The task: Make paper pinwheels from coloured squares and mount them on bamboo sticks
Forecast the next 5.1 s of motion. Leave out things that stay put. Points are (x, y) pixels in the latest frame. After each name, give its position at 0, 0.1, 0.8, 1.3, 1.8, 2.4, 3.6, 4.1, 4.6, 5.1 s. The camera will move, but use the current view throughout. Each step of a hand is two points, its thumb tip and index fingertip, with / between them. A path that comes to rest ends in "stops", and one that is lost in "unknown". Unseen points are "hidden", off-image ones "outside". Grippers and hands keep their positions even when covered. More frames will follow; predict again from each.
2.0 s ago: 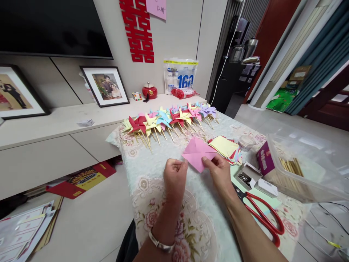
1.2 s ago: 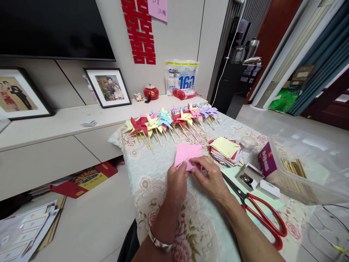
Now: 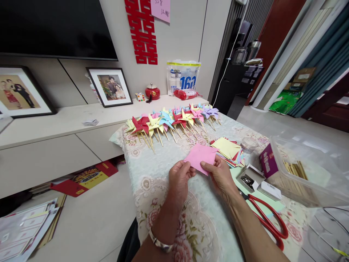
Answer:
pink paper square: (200, 157) (200, 157) (191, 160) (187, 159) (189, 158) (192, 158) (193, 159) (192, 158) (195, 167) (199, 168)
left hand: (193, 161)/(191, 165) (194, 161)/(192, 164) (193, 161)/(191, 158) (190, 160)/(187, 155) (192, 161)/(190, 160) (192, 162)/(192, 163) (196, 164)/(194, 165) (194, 163)/(193, 166) (197, 166)/(195, 169) (200, 169)/(197, 173)
right hand: (200, 162)/(203, 154) (200, 162)/(203, 154) (194, 167)/(196, 156) (196, 168)/(191, 167) (192, 171)/(190, 175) (194, 168)/(198, 174) (195, 169)/(199, 173) (194, 168)/(199, 173) (204, 159)/(204, 152) (203, 166)/(204, 151)

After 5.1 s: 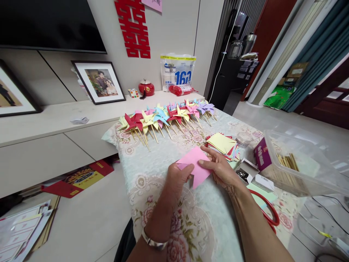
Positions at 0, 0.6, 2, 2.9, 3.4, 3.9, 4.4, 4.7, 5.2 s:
pink paper square: (195, 164) (196, 163) (194, 163) (190, 163) (184, 161) stops
left hand: (195, 165)/(192, 169) (198, 163)/(194, 158) (197, 164)/(194, 157) (190, 162)/(188, 158) (188, 160)/(185, 156) (189, 162)/(187, 158) stops
right hand: (198, 162)/(199, 147) (196, 162)/(196, 151) (195, 162)/(196, 153) (202, 155)/(201, 151) (195, 166)/(190, 165) (193, 168)/(194, 172) (195, 167)/(196, 170) stops

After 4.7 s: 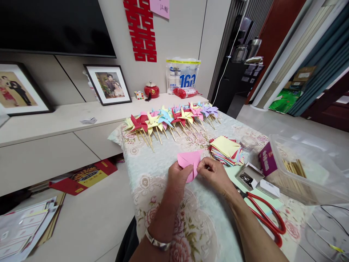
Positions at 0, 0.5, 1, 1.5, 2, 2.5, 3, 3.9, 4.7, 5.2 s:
pink paper square: (189, 163) (189, 163) (189, 163) (189, 163) (191, 172) (191, 180) (194, 180) (197, 196) (193, 222) (192, 228)
left hand: (194, 166)/(192, 162) (194, 166)/(192, 163) (194, 167)/(193, 163) (194, 167)/(193, 163) (190, 176)/(191, 171) (187, 184)/(192, 183) (190, 185)/(194, 183) (204, 212)/(196, 194) (189, 224)/(187, 223) (187, 224)/(182, 226)
right hand: (200, 170)/(200, 172) (200, 169)/(201, 172) (201, 170)/(200, 173) (201, 171)/(200, 174) (208, 157)/(207, 146) (193, 182)/(187, 156) (196, 184)/(187, 157) (196, 202)/(197, 168) (216, 226)/(221, 195) (220, 249)/(201, 248)

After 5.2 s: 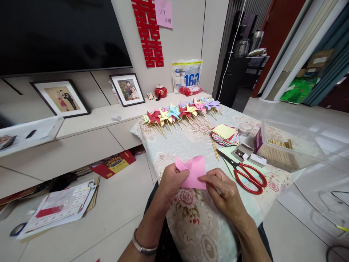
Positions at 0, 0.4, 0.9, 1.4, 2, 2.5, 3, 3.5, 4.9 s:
pink paper square: (193, 172) (193, 172) (195, 173) (199, 175) (200, 177) (198, 176) (197, 176) (200, 177) (197, 170)
left hand: (190, 172)/(187, 174) (190, 172)/(187, 174) (193, 175)/(189, 176) (198, 180)/(195, 182) (198, 181)/(196, 184) (197, 181)/(194, 183) (197, 177)/(197, 178) (200, 177)/(201, 179) (193, 170)/(194, 169)
right hand: (210, 182)/(198, 179) (206, 181)/(199, 179) (204, 183)/(200, 185) (203, 181)/(206, 189) (203, 182)/(207, 189) (203, 181)/(206, 189) (208, 176)/(209, 183) (207, 176)/(212, 158) (209, 173)/(213, 158)

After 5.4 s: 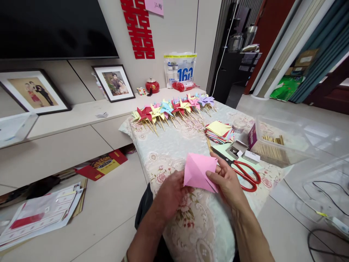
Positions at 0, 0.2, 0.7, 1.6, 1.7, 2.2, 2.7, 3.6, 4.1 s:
pink paper square: (200, 172) (192, 167) (189, 139) (190, 139) (189, 138) (191, 141) (192, 142) (193, 146) (198, 151)
left hand: (185, 171)/(196, 176) (184, 163)/(191, 163) (189, 138)/(186, 139) (192, 140)/(191, 140) (192, 141)/(191, 141) (193, 143)/(194, 144) (194, 145)/(195, 147) (194, 146)/(195, 147) (198, 151)/(198, 153)
right hand: (206, 171)/(209, 152) (198, 163)/(197, 144) (197, 146)/(195, 147) (193, 151)/(190, 153) (193, 150)/(191, 154) (194, 149)/(196, 154) (195, 149)/(198, 154) (205, 141)/(206, 137) (200, 147)/(203, 135)

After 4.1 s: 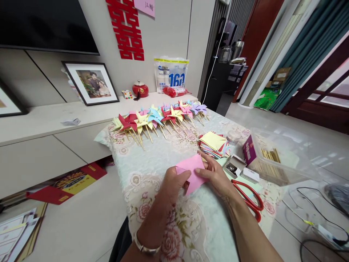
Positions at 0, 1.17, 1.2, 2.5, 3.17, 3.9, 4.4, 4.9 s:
pink paper square: (193, 172) (192, 169) (192, 170) (184, 165) (185, 166) (187, 168) stops
left hand: (193, 173)/(193, 174) (194, 170)/(193, 164) (194, 170)/(192, 164) (186, 168)/(186, 166) (187, 169)/(187, 167) (189, 172)/(188, 171) stops
right hand: (196, 169)/(197, 151) (192, 169)/(192, 160) (192, 169)/(192, 160) (191, 173)/(191, 176) (190, 176)/(192, 179) (191, 175)/(196, 179) stops

